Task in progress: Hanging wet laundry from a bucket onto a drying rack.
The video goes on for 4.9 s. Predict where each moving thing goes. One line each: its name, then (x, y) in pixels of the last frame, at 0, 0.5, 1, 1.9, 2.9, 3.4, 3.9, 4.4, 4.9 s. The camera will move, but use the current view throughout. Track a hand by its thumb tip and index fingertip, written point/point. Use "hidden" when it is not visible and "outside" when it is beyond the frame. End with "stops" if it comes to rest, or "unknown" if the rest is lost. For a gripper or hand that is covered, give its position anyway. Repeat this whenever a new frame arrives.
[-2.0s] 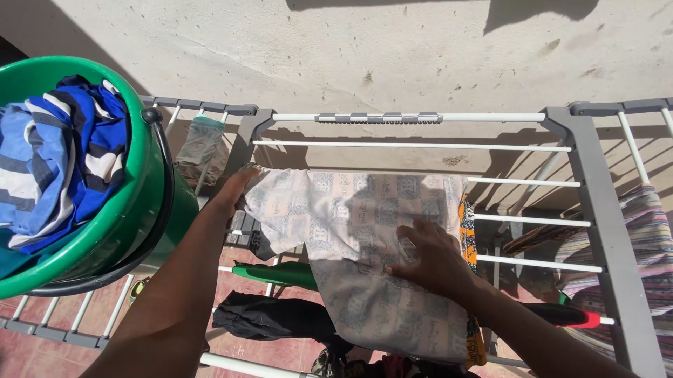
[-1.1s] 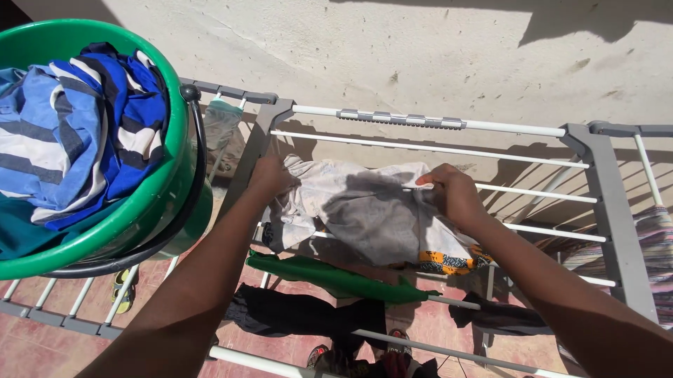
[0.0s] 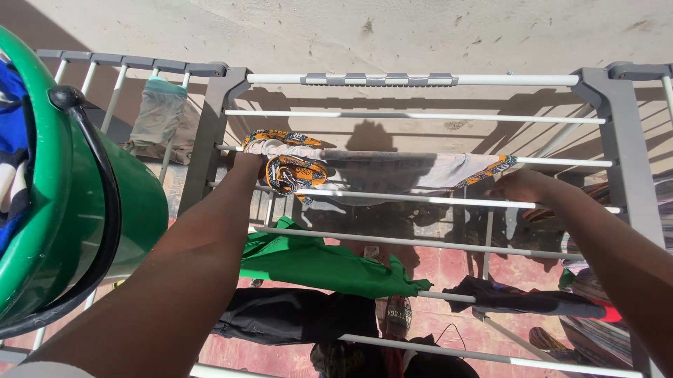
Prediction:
pale patterned cloth with orange trim: (379, 174) (378, 177) (442, 184) (417, 185) (420, 181) (430, 182) (412, 226) stops
blue and white striped cloth: (13, 158) (13, 158) (13, 158) (13, 158) (13, 158) (13, 158) (13, 158) (13, 158) (27, 117)
left hand: (281, 163)/(278, 171) (283, 163)/(285, 166) (242, 142)/(249, 144) (243, 153)/(240, 159) (288, 165)/(282, 146) (285, 177)/(273, 144) (334, 206)/(315, 188) outside outside
right hand: (490, 195)/(492, 188) (489, 173)/(498, 186) outside (578, 154)/(586, 169) (555, 154)/(568, 137) (599, 168)/(586, 153) (557, 159)/(550, 149) (25, 219)/(32, 172) outside

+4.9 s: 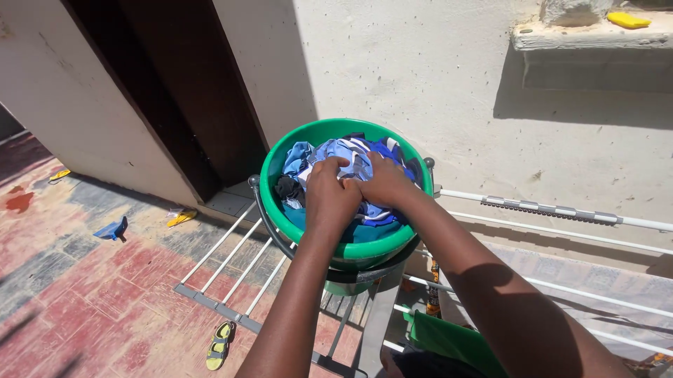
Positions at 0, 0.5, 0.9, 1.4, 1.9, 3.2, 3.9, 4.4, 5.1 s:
blue and white striped cloth: (355, 168) (362, 164) (367, 154) (407, 114) (616, 208) outside outside outside (638, 271)
left hand: (352, 175)/(345, 161) (365, 180)/(356, 167) (363, 160)/(318, 148) (378, 113)/(381, 118) (504, 143)/(539, 144) outside outside outside outside/(638, 167)
right hand: (351, 182)/(374, 149) (374, 179)/(373, 163) (399, 142)/(386, 139) (453, 119)/(440, 103) outside outside outside outside outside

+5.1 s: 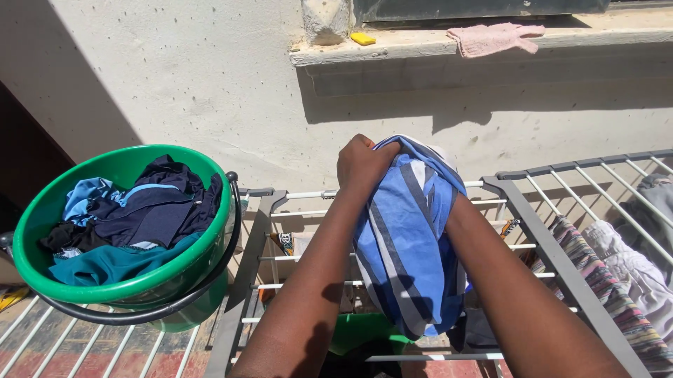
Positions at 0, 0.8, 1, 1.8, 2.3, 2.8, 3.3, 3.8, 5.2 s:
blue and white striped cloth: (410, 231) (458, 225) (438, 216) (386, 195) (431, 220) (403, 233) (376, 210) (404, 227) (479, 253)
left hand: (396, 147)/(375, 156) (325, 176)/(308, 192) (427, 155)/(420, 143) (317, 101)/(341, 91) (379, 145)/(381, 171) (371, 139)/(374, 150) (300, 145)/(328, 140) (355, 167)/(339, 171) (420, 145)/(445, 168)
right hand: (464, 150)/(453, 147) (597, 112)/(566, 111) (494, 106)/(481, 111) (427, 232)/(444, 229) (462, 128)/(456, 133) (451, 166)/(449, 164) (402, 173)/(398, 159) (456, 108)/(453, 127) (455, 168)/(438, 151)

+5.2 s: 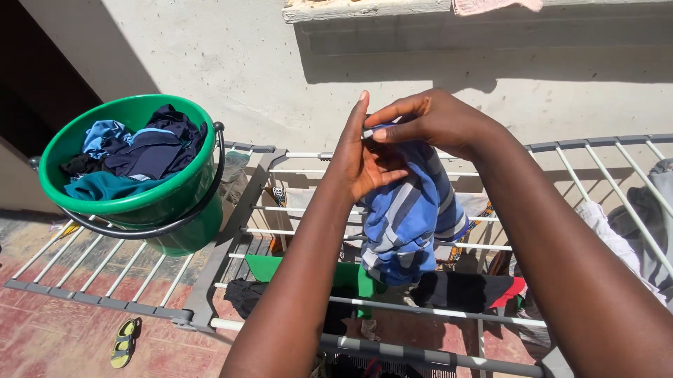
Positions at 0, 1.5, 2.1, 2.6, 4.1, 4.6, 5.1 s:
blue and white striped cloth: (410, 210) (350, 138) (377, 154) (373, 143) (382, 131) (352, 163) (368, 107)
left hand: (366, 99)/(396, 126) (323, 54)/(313, 74) (349, 58)/(361, 68) (301, 61)/(311, 72) (343, 95)/(343, 106) (375, 36)/(396, 64) (250, 35)/(251, 41)
right hand: (385, 121)/(375, 104) (407, 35)/(396, 46) (436, 41)/(421, 56) (457, 41)/(453, 44) (448, 0)/(447, 1) (376, 58)/(374, 73) outside

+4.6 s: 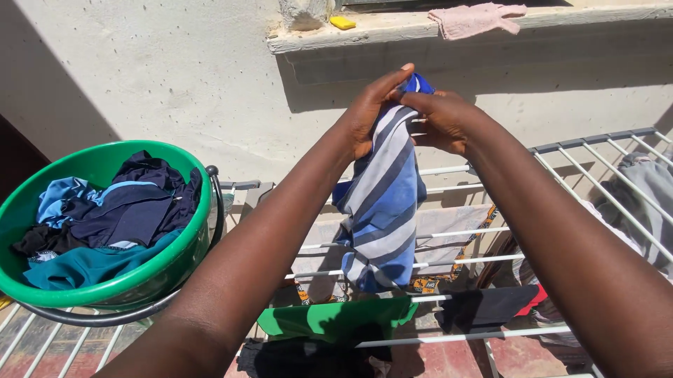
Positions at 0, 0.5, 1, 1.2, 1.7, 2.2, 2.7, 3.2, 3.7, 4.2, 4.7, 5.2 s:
blue and white striped cloth: (384, 194) (383, 136) (412, 99) (411, 106) (410, 150) (403, 208) (385, 241) (388, 267) (387, 273) (383, 263) (385, 261) (363, 266)
left hand: (403, 70)/(420, 94) (252, 76)/(253, 81) outside outside (266, 71)/(281, 62) (317, 152)/(301, 136) (313, 205)/(299, 216) (320, 273)/(308, 269) (326, 278)/(313, 287) (318, 271)/(294, 273) (289, 244)/(291, 254) (258, 248)/(253, 254)
right hand: (401, 90)/(392, 104) (588, 18)/(576, 22) outside outside (606, 95)/(603, 62) (548, 153)/(541, 146) (539, 173)/(519, 173) (451, 245)/(456, 255) (451, 270)/(452, 271) (461, 267)/(468, 264) (473, 235)/(482, 244) (455, 235)/(460, 243)

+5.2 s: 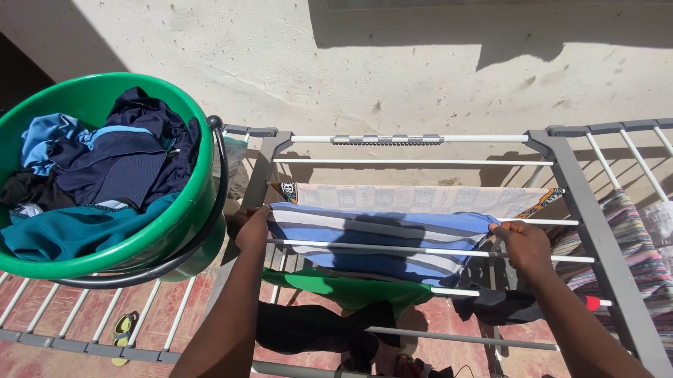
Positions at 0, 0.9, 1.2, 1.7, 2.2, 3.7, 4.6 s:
blue and white striped cloth: (379, 239) (326, 264) stops
navy garment with light blue panel: (121, 158) (121, 158) (84, 150) (98, 158) (151, 61) (444, 230) (476, 221)
left hand: (267, 207)/(262, 212) (12, 125)/(32, 121) (21, 149)/outside (14, 139)/outside outside (615, 153)/(601, 133) (561, 284)/(562, 233)
right hand: (493, 227)/(496, 235) (120, 126)/(123, 117) (77, 166)/(99, 121) (72, 106)/(76, 115) outside (504, 142)/(485, 137) (437, 81)/(453, 67)

